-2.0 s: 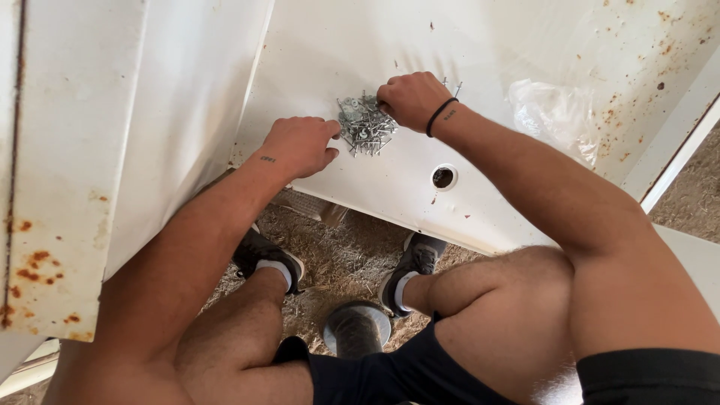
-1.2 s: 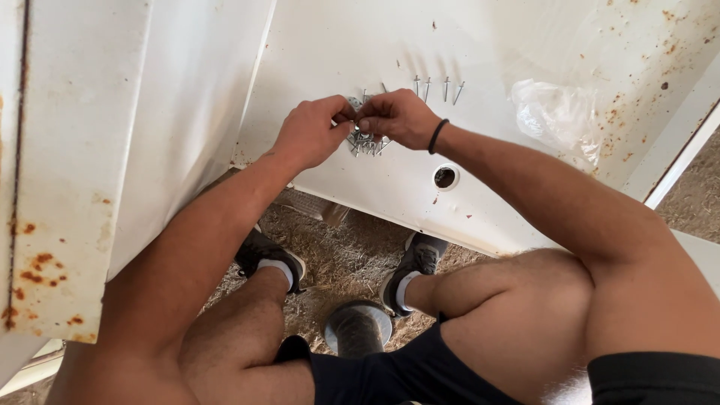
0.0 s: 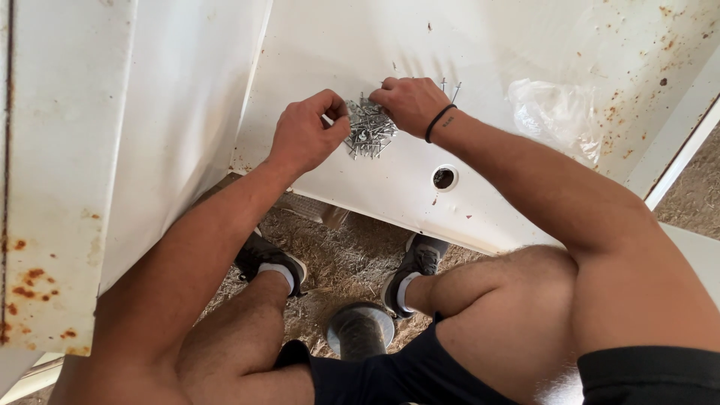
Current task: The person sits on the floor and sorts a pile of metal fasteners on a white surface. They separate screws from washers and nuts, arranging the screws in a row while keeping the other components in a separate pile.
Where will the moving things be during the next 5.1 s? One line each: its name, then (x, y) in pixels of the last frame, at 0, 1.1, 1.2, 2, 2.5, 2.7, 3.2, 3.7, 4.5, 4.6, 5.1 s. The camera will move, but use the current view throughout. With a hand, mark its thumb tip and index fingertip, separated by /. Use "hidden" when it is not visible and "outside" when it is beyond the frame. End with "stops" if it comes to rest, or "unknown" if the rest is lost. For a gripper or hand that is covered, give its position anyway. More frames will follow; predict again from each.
silver blind rivet: (343, 121) (352, 130) (350, 122) (353, 128) (349, 120) (349, 119) (348, 122) (486, 53) (510, 18) (508, 20) (500, 31)
left hand: (344, 124)/(343, 122) (351, 137)/(354, 129) (349, 132)/(352, 125) (348, 135)/(351, 128) (342, 128)/(350, 118) (343, 125)/(350, 115) (340, 124)/(348, 96) (331, 148)/(344, 124) (347, 142)/(357, 128) (346, 138)/(357, 123) (340, 121)/(344, 111)
right hand: (381, 104)/(381, 101) (363, 99)/(357, 90) (366, 113)/(357, 106) (363, 132)/(341, 103) (353, 128)/(344, 90) (354, 126)/(346, 95) (350, 130)/(350, 118) (482, 55)/(489, 53) (503, 28)/(512, 12) (491, 42)/(498, 25) (374, 106)/(376, 102)

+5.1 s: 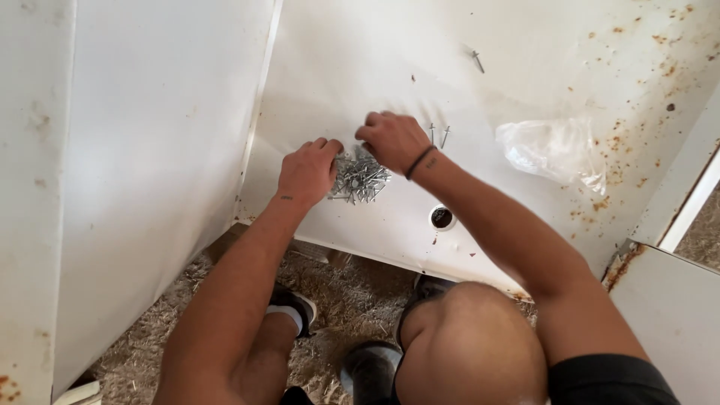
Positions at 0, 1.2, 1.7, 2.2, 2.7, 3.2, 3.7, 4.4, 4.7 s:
silver blind rivet: (376, 151) (376, 151) (376, 151) (374, 146) (372, 143) (371, 140) (378, 137) (353, 96) (375, 102)
left hand: (333, 162)/(335, 152) (327, 42)/(325, 37) (340, 102)/(342, 94) (369, 207)/(370, 198) (282, 281)/(277, 264) (337, 122)/(335, 114) (330, 117)/(329, 118) (331, 112)/(337, 110) (337, 114)/(339, 117)
right hand: (365, 145)/(366, 141) (354, 125)/(352, 116) outside (431, 90)/(446, 85) (373, 153)/(375, 138) (380, 135)/(397, 124) (388, 115)/(405, 113) (377, 83)/(381, 84) (394, 90)/(401, 88)

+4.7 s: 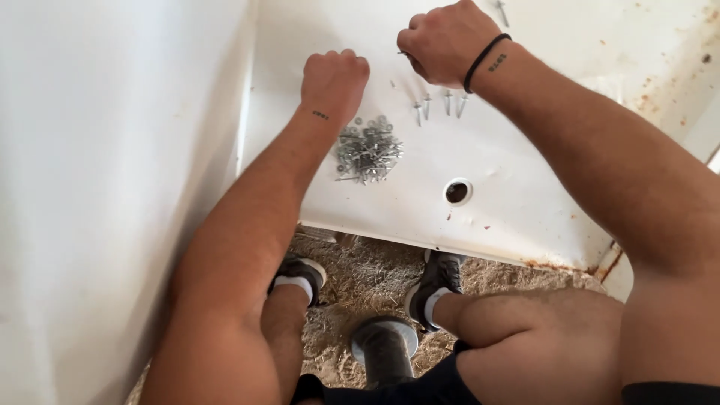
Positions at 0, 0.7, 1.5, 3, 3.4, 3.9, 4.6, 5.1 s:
silver blind rivet: (403, 53) (417, 236) hidden hidden (452, 211) (474, 139) (466, 135) (473, 143)
left hand: (344, 76)/(347, 80) (383, 208)/(387, 200) outside outside (362, 341)/(369, 270) (352, 318)/(358, 268) (346, 315)/(353, 268) (340, 311)/(345, 263)
right hand: (413, 44)/(420, 43) (419, 158)/(425, 140) (502, 400)/(479, 351) outside (448, 166)/(452, 155) (464, 139)/(468, 137) (453, 135)/(463, 137) (437, 148)/(447, 133)

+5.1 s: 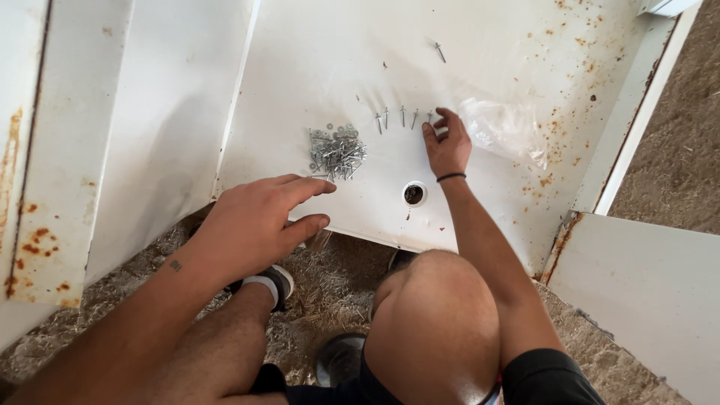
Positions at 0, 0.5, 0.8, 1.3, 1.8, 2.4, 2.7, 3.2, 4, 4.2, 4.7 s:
silver blind rivet: hidden hidden (367, 150) (338, 170) (316, 167) (330, 174) (332, 176) (335, 176) (338, 169) (353, 157) (428, 125)
left hand: (317, 224)/(323, 193) (312, 227)/(318, 197) (316, 224)/(315, 204) (335, 188)/(336, 178) (312, 182)/(316, 175) (330, 186)/(326, 180) (335, 189)/(330, 189) (334, 187)/(334, 184) (332, 190)/(334, 179) (339, 202)/(351, 167) (318, 216)/(323, 199)
right hand: (407, 139)/(415, 127) (373, 157)/(372, 139) (370, 155)/(371, 148) (346, 180)/(346, 172) (357, 122)/(358, 117) (343, 180)/(345, 164) (346, 179)/(346, 173) (344, 180)/(342, 174) (344, 177)/(341, 169) (359, 169)/(356, 159) (434, 127)/(429, 121)

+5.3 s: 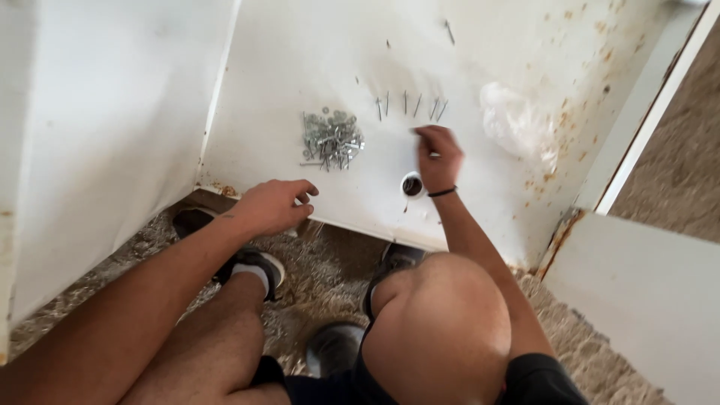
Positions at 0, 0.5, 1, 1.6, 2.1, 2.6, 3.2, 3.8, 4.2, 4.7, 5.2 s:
silver blind rivet: hidden (352, 149) (311, 185) (287, 189) (288, 191) (288, 184) (298, 190) (323, 169) (332, 172) (443, 118) (446, 128)
left hand: (311, 213)/(312, 201) (294, 218)/(298, 208) (317, 182)/(321, 159) (312, 188)/(321, 181) (311, 187)/(319, 184) (322, 178)/(328, 168) (328, 185)/(333, 173) (325, 170)/(330, 160) (331, 171)/(339, 158) (320, 204)/(325, 187) (316, 201)/(319, 192)
right hand: (423, 140)/(414, 132) (364, 149)/(363, 141) (345, 175)/(341, 170) (358, 128)/(357, 123) (367, 126)/(372, 121) (346, 166)/(351, 160) (343, 181)/(347, 173) (338, 168)/(339, 158) (339, 167)/(345, 160) (453, 116)/(456, 112) (406, 133)/(403, 127)

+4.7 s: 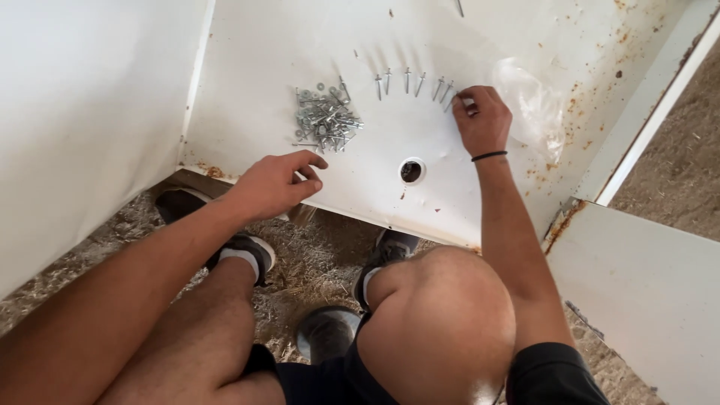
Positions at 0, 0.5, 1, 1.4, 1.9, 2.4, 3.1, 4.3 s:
silver blind rivet: hidden hidden (365, 122) (314, 164) (278, 160) (291, 150) (308, 150) (443, 97)
left hand: (317, 190)/(323, 172) (313, 187)/(316, 177) (307, 181)/(310, 171) (306, 169)/(312, 160) (274, 166)/(278, 161) (282, 158)/(289, 144) (298, 156)/(305, 145) (294, 177)/(296, 166)
right hand: (457, 100)/(460, 96) (408, 117)/(405, 111) (369, 126)/(368, 120) (322, 166)/(321, 161) (322, 123)/(324, 129) (305, 145)/(305, 141) (317, 148)/(314, 140) (454, 103)/(455, 95)

